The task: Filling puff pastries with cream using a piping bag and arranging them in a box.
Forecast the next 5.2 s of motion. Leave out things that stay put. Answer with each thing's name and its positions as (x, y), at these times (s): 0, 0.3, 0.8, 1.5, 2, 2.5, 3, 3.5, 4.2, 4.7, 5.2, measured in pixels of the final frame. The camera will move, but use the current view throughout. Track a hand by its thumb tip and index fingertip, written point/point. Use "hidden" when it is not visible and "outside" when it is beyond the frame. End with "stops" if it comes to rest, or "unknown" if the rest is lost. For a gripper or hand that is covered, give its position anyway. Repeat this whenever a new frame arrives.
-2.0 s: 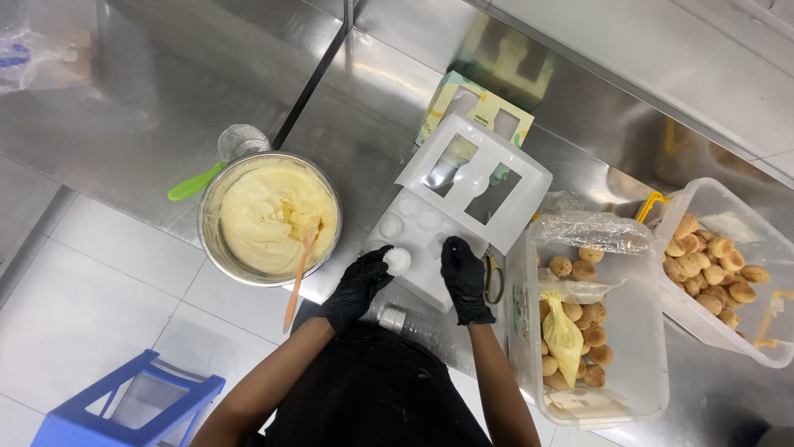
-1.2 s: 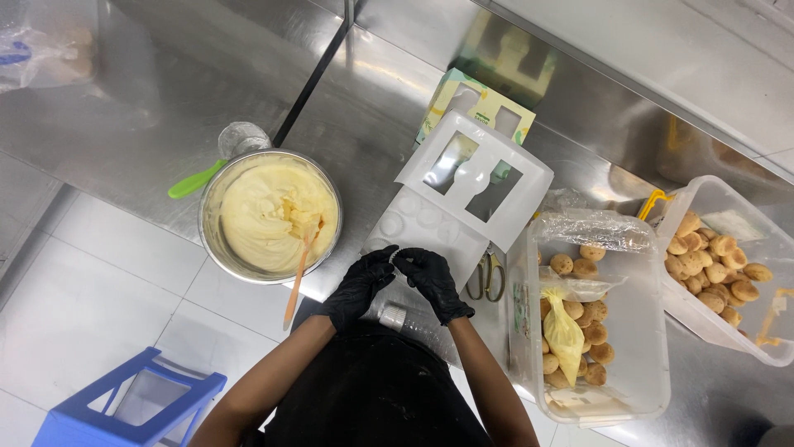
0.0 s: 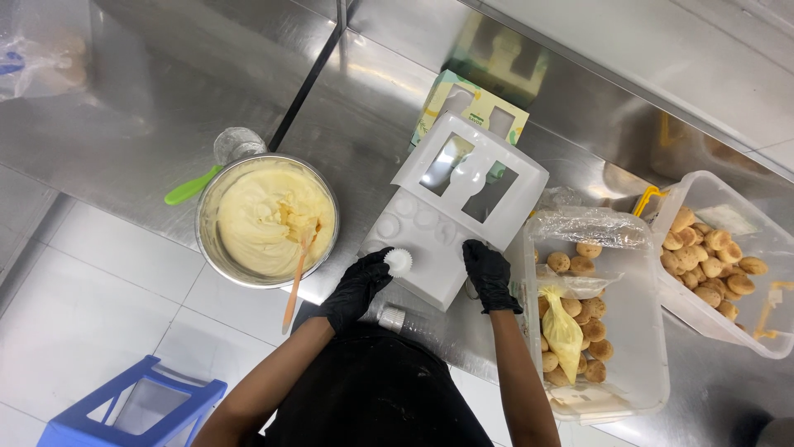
right hand: (465, 247)/(469, 244) (450, 244)/(458, 239) (434, 248)/(446, 244) (398, 262)/(420, 269) (396, 265)/(400, 262) (401, 270)/(403, 262) (402, 273)/(402, 265) (403, 272)/(404, 264) (414, 243)/(420, 252) (396, 260)/(402, 261) (400, 264)/(400, 253)

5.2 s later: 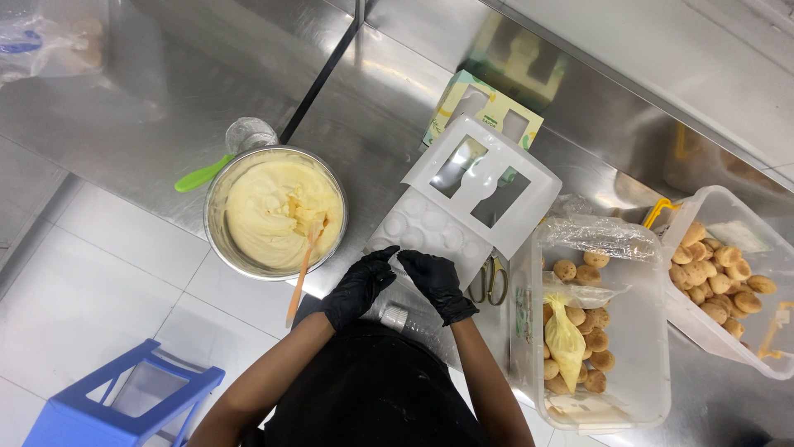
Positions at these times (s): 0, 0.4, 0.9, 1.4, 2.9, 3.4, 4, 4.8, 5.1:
stack of white paper liners: (396, 263) (396, 263) (400, 265) (403, 262) (397, 261) (402, 262) (394, 262) (380, 273) (391, 285)
left hand: (388, 270)/(397, 250) (387, 268)/(397, 251) (387, 270)/(394, 252) (388, 266)/(395, 251) (380, 261)/(392, 250) (390, 266)/(398, 250) (386, 266)/(395, 249) (375, 269)/(394, 254) (404, 269)/(412, 268)
right hand: (403, 263)/(404, 252) (399, 266)/(405, 259) (430, 262)/(431, 256) (432, 248)/(437, 253) (461, 264)/(462, 259) (419, 271)/(419, 271) (400, 265)/(401, 255) (427, 267)/(425, 257) (411, 268)/(412, 257)

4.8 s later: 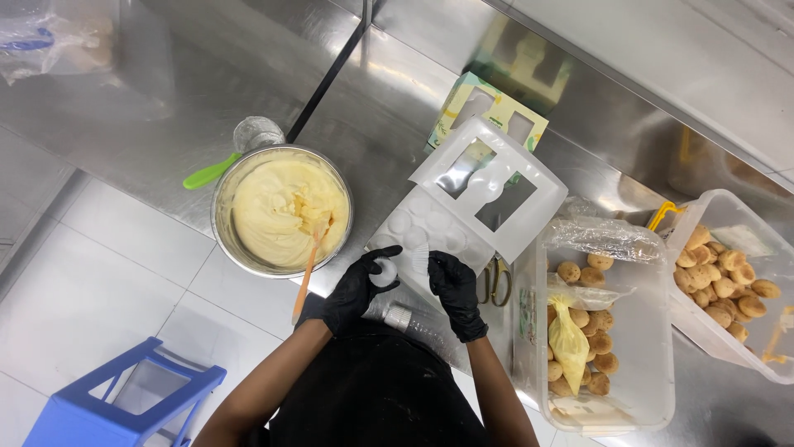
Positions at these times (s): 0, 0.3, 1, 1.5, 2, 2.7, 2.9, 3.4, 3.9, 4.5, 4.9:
stack of white paper liners: (383, 272) (394, 284) (387, 287) (383, 284) (368, 283) (386, 287) (384, 287) (393, 277) (397, 280) (399, 269) (400, 266)
left hand: (378, 268)/(397, 253) (407, 269)/(415, 267) (398, 270)/(398, 278) (386, 287)/(397, 269) (370, 265)/(378, 261) (397, 269)/(405, 268) (393, 268)/(403, 264) (388, 261)/(402, 262) (390, 268)/(403, 259) (392, 269)/(402, 255) (388, 263)/(400, 251)
right hand: (430, 266)/(429, 256) (414, 267)/(415, 256) (415, 269)/(414, 262) (415, 267)/(413, 262) (402, 265)/(404, 262) (413, 281)/(421, 267) (414, 275)/(423, 270) (421, 270)/(433, 288) (395, 276)/(407, 264) (403, 268)/(410, 261) (404, 272)/(408, 260)

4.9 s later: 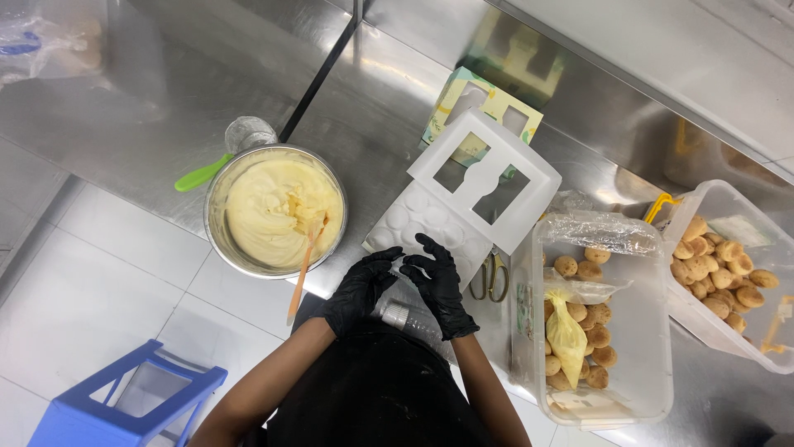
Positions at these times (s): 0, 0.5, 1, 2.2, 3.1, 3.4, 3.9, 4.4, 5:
stack of white paper liners: (397, 266) (403, 263) (396, 265) (392, 275) (367, 291) (364, 286) (358, 276) stops
round golden puff pastry: hidden hidden hidden hidden hidden hidden (510, 241) (415, 211) (410, 210)
left hand: (386, 263)/(397, 251) (390, 266)/(398, 248) (382, 264)/(390, 250) (379, 268)/(393, 255) (359, 287)/(366, 269) (353, 273)/(354, 242) (385, 277)/(404, 257) (395, 292)/(409, 271) (395, 290)/(409, 273)
right hand: (401, 272)/(405, 260) (438, 263)/(438, 252) (435, 290)/(439, 276) (449, 290)/(458, 303) (554, 254)/(565, 240) (526, 253)/(528, 252) (497, 252)/(511, 221) (414, 226)/(414, 189) (412, 221)/(411, 190)

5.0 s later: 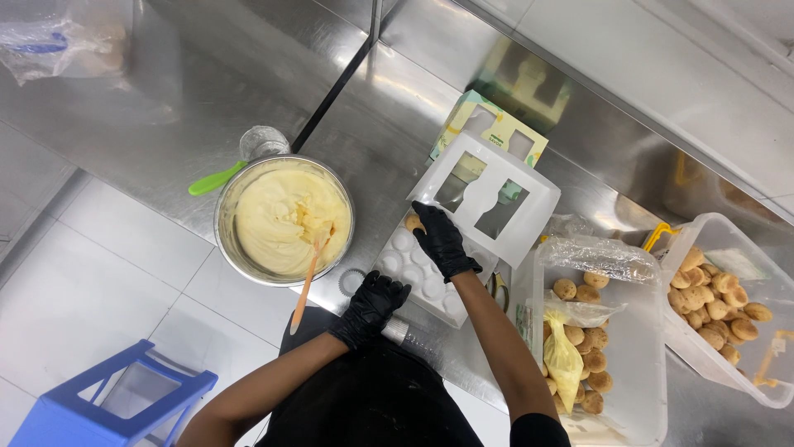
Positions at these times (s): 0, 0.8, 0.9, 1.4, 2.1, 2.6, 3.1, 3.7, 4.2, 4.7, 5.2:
clear plastic tube of liners: (412, 338) (412, 338) (425, 340) (430, 349) (379, 283) (376, 263) (387, 260) stops
piping bag of yellow cream: (562, 358) (562, 358) (562, 358) (562, 358) (540, 321) (694, 440) outside outside outside outside (661, 446)
round golden puff pastry: (413, 222) (435, 215) stops
round golden puff pastry: (564, 289) (564, 289) (564, 289) (564, 289) (564, 289) (564, 289) (515, 302) (614, 387) (593, 387) (604, 383) (606, 381)
left hand: (394, 301)/(409, 285) (400, 300)/(422, 280) (415, 318)/(436, 297) (417, 362)/(441, 330) (379, 283)/(359, 256) (394, 284)/(384, 257) (538, 295)/(539, 289) (607, 424)/(638, 365) (578, 422)/(612, 356) (589, 417)/(619, 345) (588, 414)/(618, 342)
right hand: (414, 233)/(415, 203) (441, 341)/(452, 319) (424, 367)/(443, 327) (441, 358)/(444, 344) (526, 336)/(550, 317) outside/(755, 423) outside outside outside outside outside

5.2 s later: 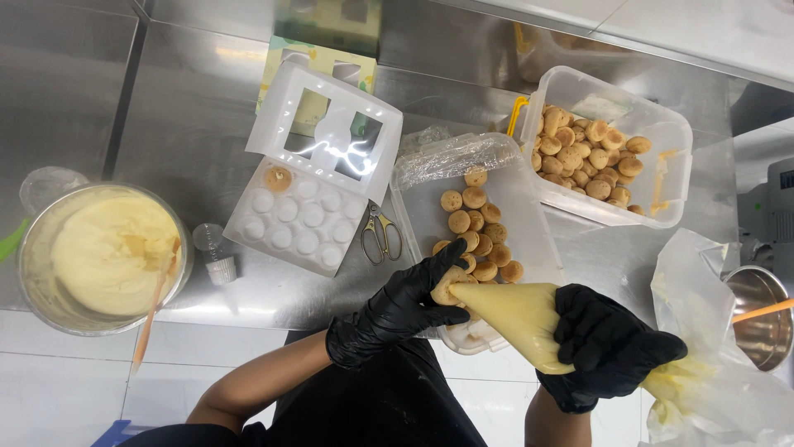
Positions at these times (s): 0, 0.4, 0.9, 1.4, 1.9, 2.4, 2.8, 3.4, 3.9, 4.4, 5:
piping bag of yellow cream: (536, 323) (537, 319) (535, 307) (513, 276) (542, 274) (572, 286) (593, 316) (591, 333) (575, 332) (560, 349) (535, 336)
round golden puff pastry: (450, 287) (451, 285) (447, 282) (423, 292) (253, 203) (261, 211) (258, 204) stops
round golden puff pastry: (443, 250) (443, 250) (443, 250) (443, 250) (443, 250) (443, 250) (443, 250) (467, 259) (475, 301) (469, 302) (467, 289)
left hand: (462, 324)/(463, 242) (463, 322)/(464, 242) (462, 315)/(456, 236) (430, 312)/(438, 268) (262, 215)/(253, 186) (260, 224)/(263, 198) (305, 212)/(314, 188) (469, 264)/(475, 252) (461, 302)/(495, 274) (457, 323)/(478, 267) (462, 315)/(471, 255)
right hand: (680, 354)/(591, 364) (676, 344)/(591, 362) (663, 311)/(590, 343) (584, 244)/(568, 278) (578, 267)/(556, 248) (611, 283)/(580, 257) (656, 314)/(642, 302) (658, 331)/(648, 323) (701, 344)/(656, 375) (711, 400)/(617, 402) (660, 386)/(573, 388)

